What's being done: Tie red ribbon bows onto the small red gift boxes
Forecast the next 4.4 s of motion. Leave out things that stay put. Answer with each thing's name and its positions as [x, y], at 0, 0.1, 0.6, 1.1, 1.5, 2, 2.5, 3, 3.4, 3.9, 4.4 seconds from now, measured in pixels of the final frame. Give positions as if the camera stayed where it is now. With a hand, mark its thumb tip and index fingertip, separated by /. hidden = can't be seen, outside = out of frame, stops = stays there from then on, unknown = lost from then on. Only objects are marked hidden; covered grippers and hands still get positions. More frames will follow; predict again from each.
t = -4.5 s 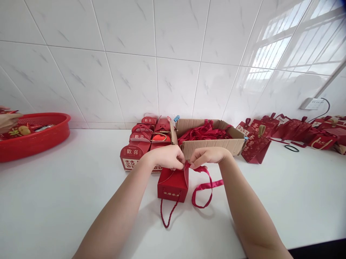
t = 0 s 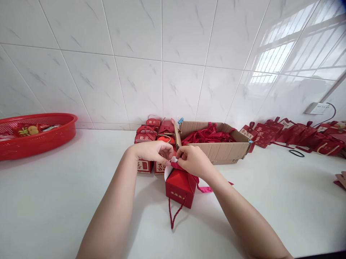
red satin ribbon: [195, 179] [195, 179] [195, 180] [193, 176] [188, 174] [186, 170] [189, 177] [196, 165] [196, 153] [201, 163] [208, 177]
left hand: [172, 165]/[170, 160] [173, 164]/[171, 161] [172, 167]/[174, 165] [174, 147]/[168, 150] [163, 122]/[160, 128] [159, 109]/[154, 113] [165, 95]/[162, 96] [192, 101]/[194, 98] [204, 104]/[198, 95] [213, 104]/[202, 109] [210, 106]/[198, 109]
right hand: [181, 161]/[178, 162] [181, 162]/[178, 163] [182, 161]/[178, 163] [191, 146]/[192, 148] [200, 189]/[198, 212] [229, 173]/[228, 174] [246, 136]/[244, 136] [212, 117]/[204, 127] [209, 117]/[202, 127] [219, 111]/[210, 124] [240, 117]/[227, 122]

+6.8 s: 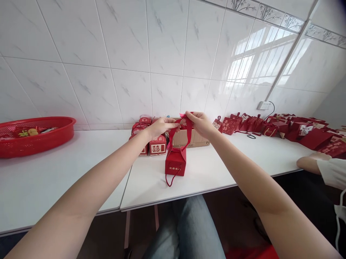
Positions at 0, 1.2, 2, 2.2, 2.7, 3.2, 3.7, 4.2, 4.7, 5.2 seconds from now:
red satin ribbon: [182, 129] [179, 131] [178, 153] [178, 154] [179, 153] [179, 154] [182, 150] [182, 150] [177, 150] [177, 151]
left hand: [181, 124]/[182, 126] [157, 122]/[161, 123] [134, 152]/[133, 155] [135, 151]/[133, 155] [148, 150]/[156, 141] [175, 149]/[170, 146] [183, 152]/[182, 147] [179, 145]/[177, 139] [174, 150]/[170, 150] [170, 150]/[163, 155]
right hand: [186, 111]/[183, 121] [200, 127]/[197, 135] [218, 161]/[219, 171] [219, 161]/[219, 171] [210, 152]/[213, 148] [182, 151]/[189, 162] [184, 146]/[183, 150] [181, 149]/[180, 148] [178, 149]/[179, 151] [179, 151]/[181, 152]

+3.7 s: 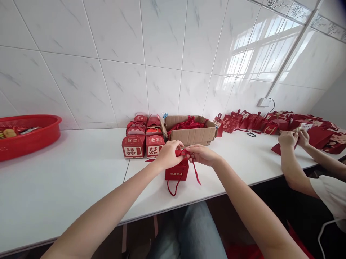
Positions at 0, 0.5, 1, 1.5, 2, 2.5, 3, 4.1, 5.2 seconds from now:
red gift box with cord handle: [177, 168] [177, 168] [177, 168] [177, 168] [177, 168] [177, 168] [177, 168] [176, 173] [175, 174]
red satin ribbon: [183, 154] [183, 154] [177, 154] [178, 155] [177, 154] [176, 155] [179, 155] [179, 156] [180, 159]
left hand: [185, 156]/[183, 149] [180, 148]/[177, 141] [174, 154]/[169, 152] [170, 154]/[161, 159] [178, 150]/[178, 155] [175, 141]/[170, 147] [175, 156]/[174, 157] [176, 157]/[179, 157] [176, 159]/[176, 162]
right hand: [186, 150]/[185, 154] [182, 153]/[181, 151] [179, 153]/[179, 155] [180, 154]/[181, 156] [177, 159]/[175, 162] [177, 157]/[178, 162] [178, 157]/[182, 153] [181, 158]/[179, 159] [183, 159]/[177, 162]

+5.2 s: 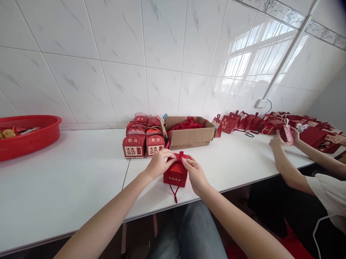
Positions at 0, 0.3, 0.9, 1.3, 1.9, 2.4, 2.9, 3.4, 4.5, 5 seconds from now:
red satin ribbon: [180, 158] [180, 163] [180, 163] [180, 162] [181, 164] [180, 164] [179, 165] [180, 165] [179, 162] [180, 162]
right hand: [184, 158]/[177, 161] [187, 163]/[187, 156] [186, 164]/[182, 163] [178, 161]/[180, 165] [183, 157]/[180, 153] [183, 160]/[177, 159] [179, 162]/[183, 163] [180, 165]/[183, 164] [176, 161]/[188, 163] [176, 157]/[189, 159]

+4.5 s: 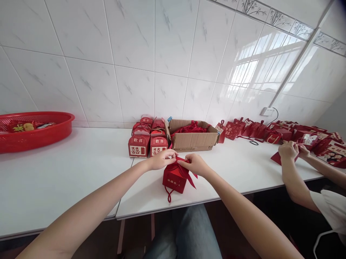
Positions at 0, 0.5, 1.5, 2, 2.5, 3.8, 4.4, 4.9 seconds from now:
red gift box with cord handle: [176, 177] [176, 178] [176, 179] [177, 179] [171, 166] stops
red satin ribbon: [181, 164] [181, 163] [181, 166] [181, 166] [173, 156] [173, 164] stops
left hand: [179, 159]/[172, 165] [179, 160]/[174, 163] [175, 165]/[169, 167] [175, 165]/[169, 164] [171, 151]/[165, 155] [168, 154]/[164, 163] [168, 156]/[162, 165] [164, 150]/[162, 162]
right hand: [178, 162]/[190, 165] [178, 159]/[191, 162] [179, 164]/[194, 164] [184, 160]/[196, 166] [173, 151]/[184, 156] [169, 161]/[179, 161] [169, 161]/[180, 163] [176, 149]/[182, 158]

